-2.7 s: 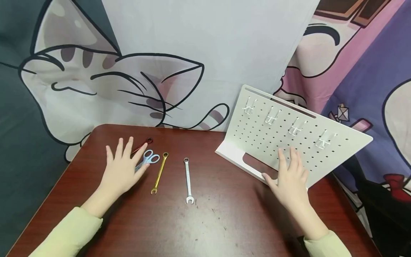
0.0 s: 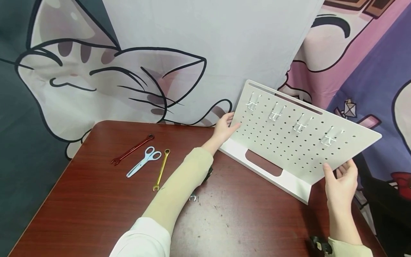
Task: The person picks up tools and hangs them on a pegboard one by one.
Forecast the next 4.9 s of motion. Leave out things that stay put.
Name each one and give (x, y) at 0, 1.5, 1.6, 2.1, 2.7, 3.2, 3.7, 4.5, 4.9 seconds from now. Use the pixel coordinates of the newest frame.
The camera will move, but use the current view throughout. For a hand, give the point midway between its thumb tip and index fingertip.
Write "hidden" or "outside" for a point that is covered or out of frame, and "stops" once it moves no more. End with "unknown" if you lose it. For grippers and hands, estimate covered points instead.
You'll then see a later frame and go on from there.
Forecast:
white pegboard stand: (288, 132) (261, 125) (258, 124) (243, 122) (228, 122) (217, 122) stops
silver wrench: (193, 196) (193, 196) (193, 196) (193, 196) (190, 180) (185, 183) stops
left hand: (237, 117) (214, 116) (211, 116) (197, 117) (181, 120) (169, 121) stops
right hand: (340, 159) (310, 136) (307, 134) (290, 125) (276, 121) (266, 121) (275, 116) (270, 91) (266, 93)

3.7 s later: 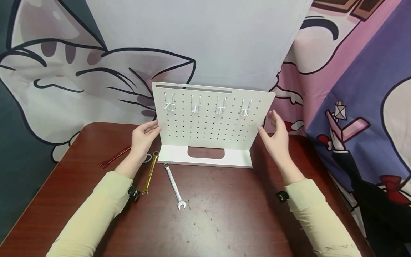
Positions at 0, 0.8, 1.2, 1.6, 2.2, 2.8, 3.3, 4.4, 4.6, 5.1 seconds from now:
red wrench: (121, 153) (121, 153) (121, 153) (121, 153) (121, 153) (121, 153) (127, 149) (125, 151) (122, 148) (131, 139)
left hand: (157, 124) (158, 124) (157, 125) (151, 128) (127, 137) (122, 148) (121, 150) (118, 155) (118, 151) (128, 143)
right hand: (266, 118) (260, 93) (256, 95) stops

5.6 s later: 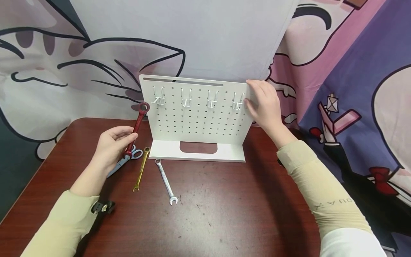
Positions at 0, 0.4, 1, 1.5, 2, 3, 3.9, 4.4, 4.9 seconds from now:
red wrench: (136, 130) (144, 128) (150, 123) (155, 121) (159, 118) stops
left hand: (134, 133) (142, 131) (148, 126) (153, 123) (157, 121) (133, 144) (115, 165) stops

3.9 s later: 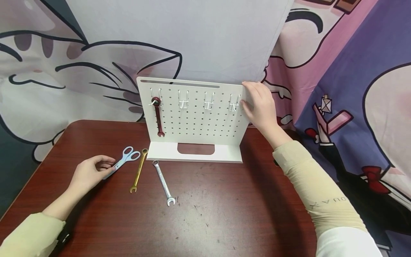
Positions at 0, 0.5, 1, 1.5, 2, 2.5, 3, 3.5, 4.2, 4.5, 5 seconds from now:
light blue scissors: (122, 162) (122, 161) (121, 161) (120, 160) (123, 160) (134, 156) (145, 144) (168, 133) (179, 124) (182, 121) (183, 119)
left hand: (112, 167) (114, 168) (114, 169) (112, 170) (115, 170) (127, 165) (141, 152) (163, 142) (173, 131) (175, 129) (179, 126)

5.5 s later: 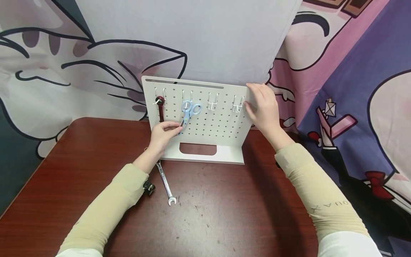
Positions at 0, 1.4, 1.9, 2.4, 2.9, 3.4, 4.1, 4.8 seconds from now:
gold wrench: (141, 170) (141, 170) (141, 170) (141, 170) (141, 169) (139, 168) (138, 167) (146, 158)
left hand: (180, 126) (147, 155) (139, 166) (139, 169) (140, 169) (138, 168) (136, 168) (144, 158)

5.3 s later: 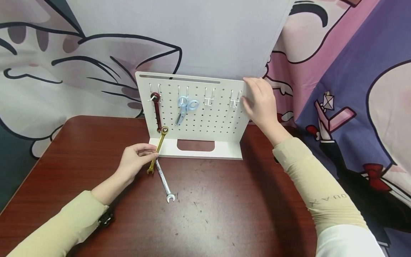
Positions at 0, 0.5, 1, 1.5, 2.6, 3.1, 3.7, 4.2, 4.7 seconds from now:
gold wrench: (158, 151) (176, 143) (194, 132) (202, 127) (204, 120) (204, 118) (206, 114) stops
left hand: (155, 152) (174, 145) (192, 134) (200, 130) (204, 122) (202, 120) (197, 126) (188, 140) (169, 151)

